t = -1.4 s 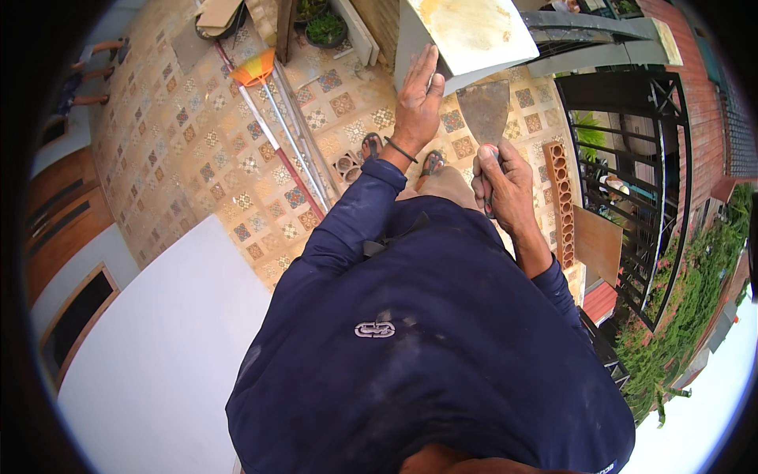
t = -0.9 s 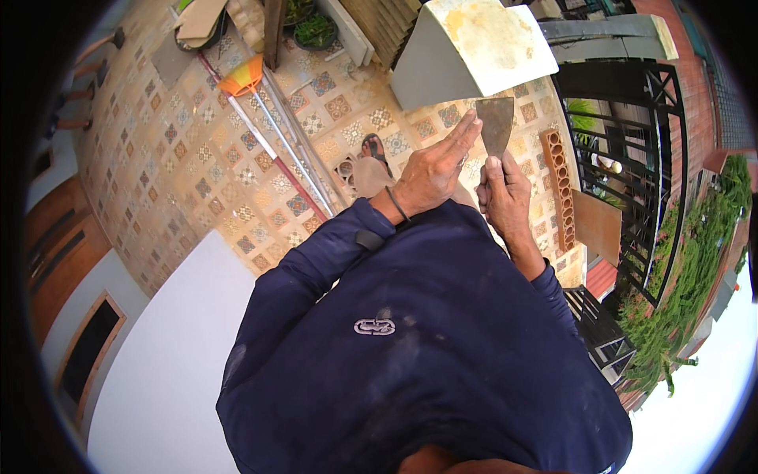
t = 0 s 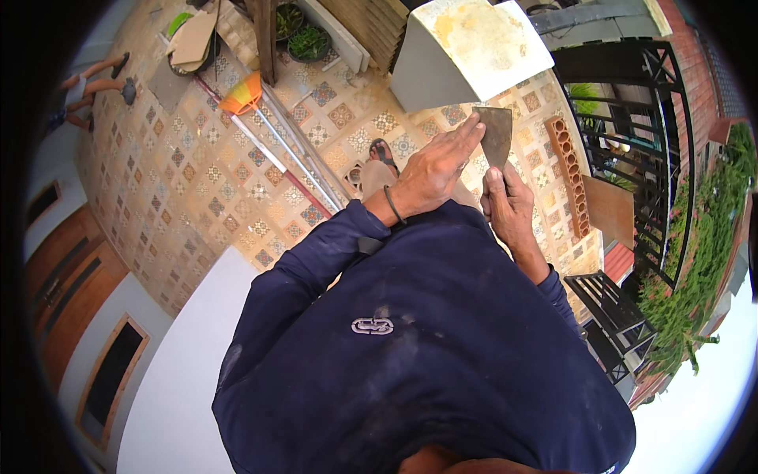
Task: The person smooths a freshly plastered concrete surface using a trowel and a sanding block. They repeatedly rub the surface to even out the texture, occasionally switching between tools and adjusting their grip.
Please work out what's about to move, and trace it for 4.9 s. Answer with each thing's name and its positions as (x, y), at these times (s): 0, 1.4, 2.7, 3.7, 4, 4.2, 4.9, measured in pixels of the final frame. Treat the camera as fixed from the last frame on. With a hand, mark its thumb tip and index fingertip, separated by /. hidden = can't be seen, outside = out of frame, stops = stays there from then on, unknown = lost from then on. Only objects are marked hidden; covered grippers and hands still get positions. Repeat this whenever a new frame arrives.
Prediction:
metal putty knife with grey-red handle: (496, 153) (487, 136) (482, 131) (475, 123) (465, 109) (473, 120) (465, 92)
left hand: (459, 161)/(482, 123) (463, 156)/(481, 114) (462, 146)/(476, 105) (452, 142)/(469, 98) (448, 134)/(462, 90) (450, 137)/(466, 93) (442, 115)/(449, 70)
right hand: (490, 165)/(482, 173) (479, 157)/(474, 145) (476, 150)/(474, 133) (468, 135)/(463, 124) (462, 134)/(454, 127) (463, 135)/(455, 137) (456, 107)/(448, 114)

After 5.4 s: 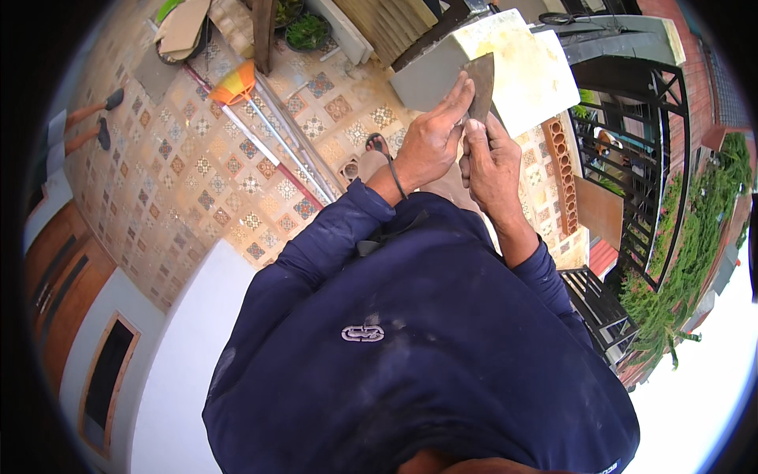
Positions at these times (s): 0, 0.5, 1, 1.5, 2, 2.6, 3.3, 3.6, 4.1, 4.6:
metal putty knife with grey-red handle: (481, 101) (484, 105) (493, 98) (465, 123) (517, 178) (525, 192) (509, 159) (510, 153) (497, 147) (500, 138)
reddish-brown sanding block: hidden hidden hidden (385, 111) (458, 156) (474, 158) (473, 210) (469, 212) (457, 205) (460, 202)
left hand: (459, 127)/(473, 83) (459, 116)/(470, 74) (409, 84)/(420, 60) (372, 97)/(378, 80) (463, 141)/(467, 91) (480, 142)/(473, 80) (476, 190)/(497, 144) (476, 194)/(505, 146) (472, 182)/(497, 136) (473, 174)/(496, 128)
right hand: (475, 130)/(465, 120) (469, 116)/(459, 114) (487, 113)/(467, 108) (461, 154)/(459, 130) (496, 194)/(495, 185) (516, 209)/(502, 206) (498, 176)/(485, 176) (501, 168)/(488, 175) (493, 168)/(481, 160) (488, 160)/(476, 151)

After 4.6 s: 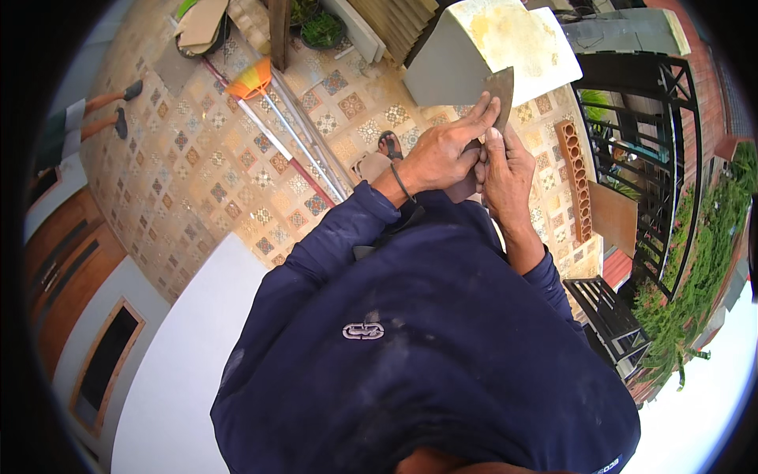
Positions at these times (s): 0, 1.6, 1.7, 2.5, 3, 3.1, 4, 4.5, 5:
metal putty knife with grey-red handle: (502, 111) (474, 69) (473, 67) (538, 132) (522, 113) (517, 100) (502, 57) (499, 60) (454, 17)
reddish-brown sanding block: (463, 178) (440, 150) (440, 147) (429, 101) (422, 74) (427, 81) (450, 100) (463, 112) (420, 81)
left hand: (476, 150)/(498, 101) (454, 106)/(470, 65) (454, 99)/(467, 56) (430, 72)/(477, 40) (411, 70)/(437, 32) (419, 72)/(432, 32) (459, 109)/(473, 61) (452, 100)/(469, 53) (413, 61)/(415, 11)
right hand: (490, 132)/(478, 125) (457, 76)/(446, 71) (455, 71)/(444, 67) (540, 149)/(531, 130) (521, 146)/(529, 116) (519, 137)/(521, 107) (516, 105)/(509, 63) (510, 94)/(501, 58) (469, 46)/(463, 19)

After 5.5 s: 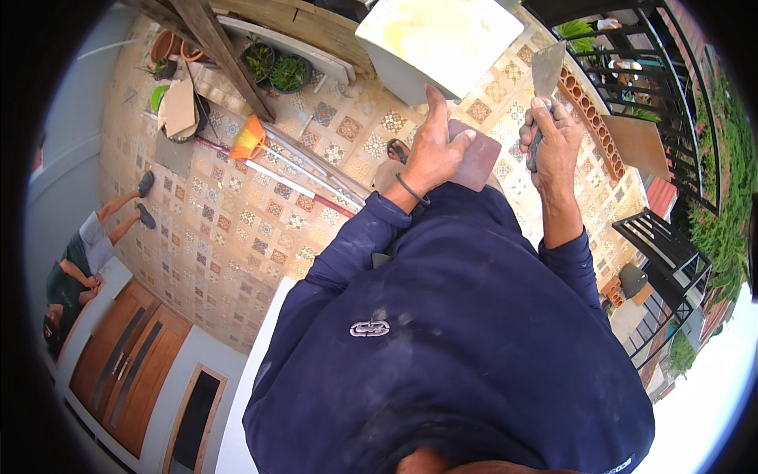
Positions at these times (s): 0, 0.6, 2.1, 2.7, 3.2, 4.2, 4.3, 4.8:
metal putty knife with grey-red handle: (545, 87) (529, 127) (513, 142) (526, 161) (480, 138) (441, 141) (441, 143) (457, 103)
reddish-brown sanding block: (470, 156) (488, 164) hidden hidden (407, 136) (421, 41) stops
left hand: (464, 131)/(423, 83) (496, 132)/(464, 100) (410, 137)/(443, 91) (405, 142)/(440, 99) (405, 114)/(395, 66) (438, 18)/(435, 3) (442, 21)/(435, 4) (444, 22)/(434, 2)
right hand: (531, 99)/(532, 89) (525, 143)/(517, 135) (516, 172)/(510, 159) (519, 163)/(512, 150) (487, 150)/(476, 135) (444, 158)/(445, 136) (446, 155)/(447, 133) (447, 127)/(445, 112)

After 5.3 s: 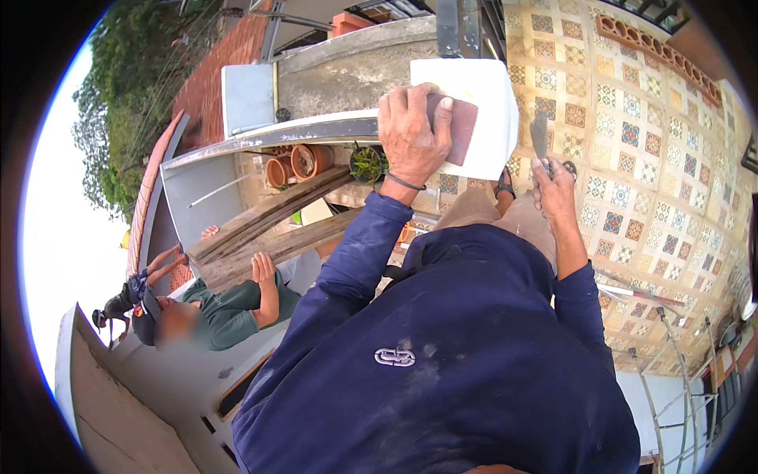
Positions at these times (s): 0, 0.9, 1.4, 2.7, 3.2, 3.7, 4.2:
metal putty knife with grey-red handle: (541, 147) (576, 83) (511, 137) (521, 113) (531, 105) (533, 113) (509, 95)
reddish-brown sanding block: (450, 128) (447, 111) (441, 104) (436, 110) (439, 105) (433, 93) (412, 78)
left hand: (447, 103)/(432, 89) (460, 91)/(445, 72) (441, 88)/(426, 69) (430, 98)/(418, 78) (433, 99)/(423, 78) (445, 96)/(426, 75) (494, 107)/(506, 76)
right hand: (535, 158)/(532, 155) (574, 100)/(573, 92) (520, 163)/(515, 141) (532, 142)/(525, 121) (547, 143)/(538, 104) (538, 137)/(540, 132) (504, 95)/(503, 99)

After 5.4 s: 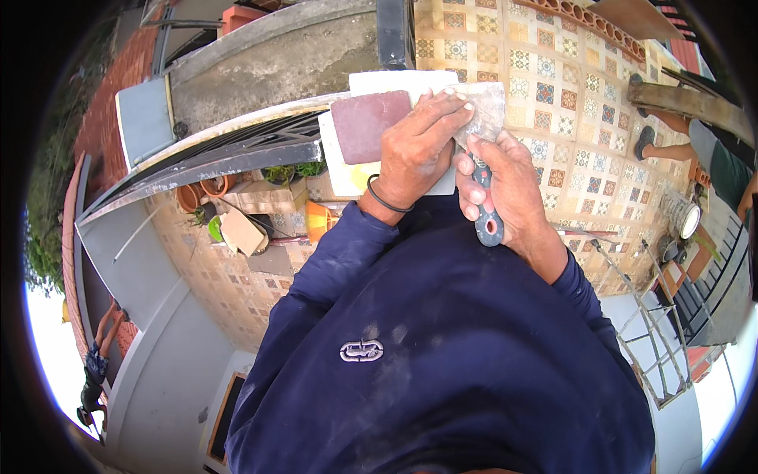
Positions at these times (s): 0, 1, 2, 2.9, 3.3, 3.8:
metal putty knife with grey-red handle: (477, 130) (511, 79) (481, 90) (471, 90) (480, 88) (446, 92)
reddish-brown sanding block: (372, 126) (384, 178) (470, 186) (470, 186) (470, 182) (468, 177)
left hand: (449, 121)/(476, 106) (367, 164)/(336, 181) (420, 182)/(417, 174) (424, 191)/(422, 188) (424, 185)/(422, 184) (423, 181)/(420, 180)
right hand: (470, 133)/(466, 132) (513, 89)/(502, 91) (490, 93)/(488, 94) (480, 95)/(473, 97) (477, 97)/(478, 100) (451, 93)/(449, 94)

